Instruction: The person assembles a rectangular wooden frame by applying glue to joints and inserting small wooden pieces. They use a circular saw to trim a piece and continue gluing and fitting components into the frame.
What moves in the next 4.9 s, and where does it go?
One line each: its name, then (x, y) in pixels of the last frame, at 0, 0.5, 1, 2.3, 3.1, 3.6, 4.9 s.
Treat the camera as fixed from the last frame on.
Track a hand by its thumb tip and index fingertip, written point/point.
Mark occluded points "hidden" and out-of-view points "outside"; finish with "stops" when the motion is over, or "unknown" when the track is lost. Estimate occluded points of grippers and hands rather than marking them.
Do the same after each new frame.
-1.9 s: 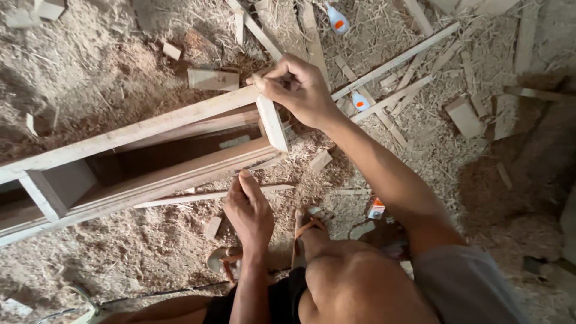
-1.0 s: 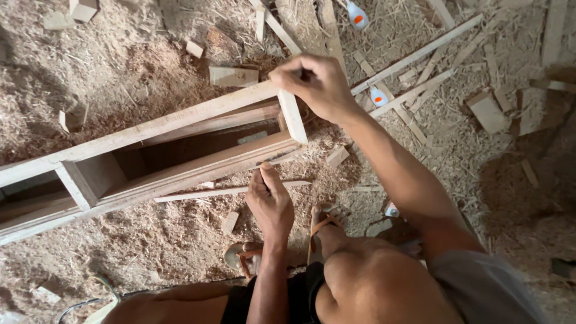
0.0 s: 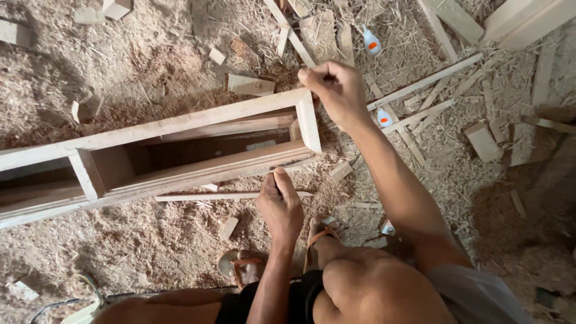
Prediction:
small white glue bottle with orange label: (372, 42) (372, 42) (372, 39) (332, 89) (332, 90) (341, 88) (375, 29)
left hand: (279, 170)/(288, 191) (278, 171)/(287, 193) (279, 170)/(287, 188) (286, 168)/(299, 187) (287, 170)/(299, 189) (286, 169)/(299, 185) (284, 153)/(295, 159)
right hand: (303, 79)/(308, 87) (311, 81)/(309, 72) (369, 37)/(378, 26) (330, 93)/(335, 84) (330, 97)/(337, 89) (336, 92)/(343, 85) (378, 18)/(385, 5)

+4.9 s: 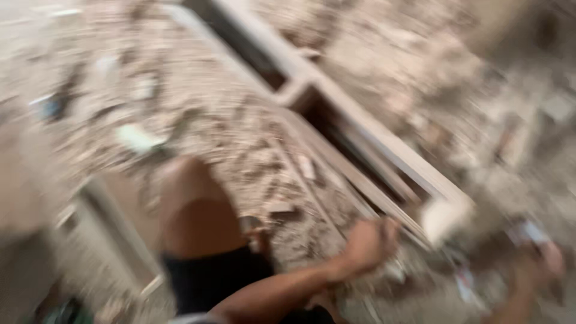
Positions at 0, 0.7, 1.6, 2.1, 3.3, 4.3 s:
long rectangular wooden frame: (331, 133) (331, 133) (331, 133) (331, 133) (335, 153) (328, 151)
thin metal blade: hidden (403, 240) (403, 237) (412, 239) (388, 253) (388, 250)
left hand: (394, 224)/(390, 235) (394, 234)/(388, 250) (399, 236)/(386, 245) (402, 234)/(393, 241) (379, 244)/(370, 257) (382, 248)/(375, 255)
right hand: (543, 231)/(558, 230) (527, 234)/(538, 235) (518, 235)/(562, 236) (505, 228)/(489, 210) (479, 240)/(488, 222) (393, 258)/(403, 247)

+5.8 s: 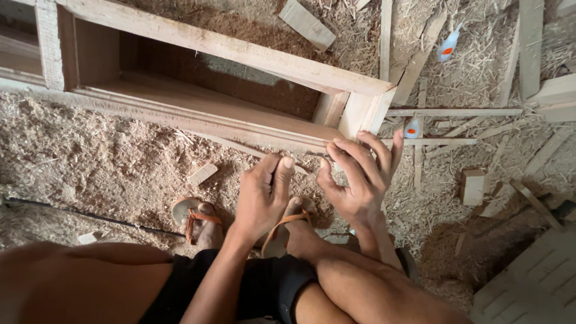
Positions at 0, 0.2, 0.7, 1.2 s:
left hand: (289, 162)/(284, 180) (291, 160)/(281, 178) (288, 168)/(278, 176) (295, 181)/(281, 187)

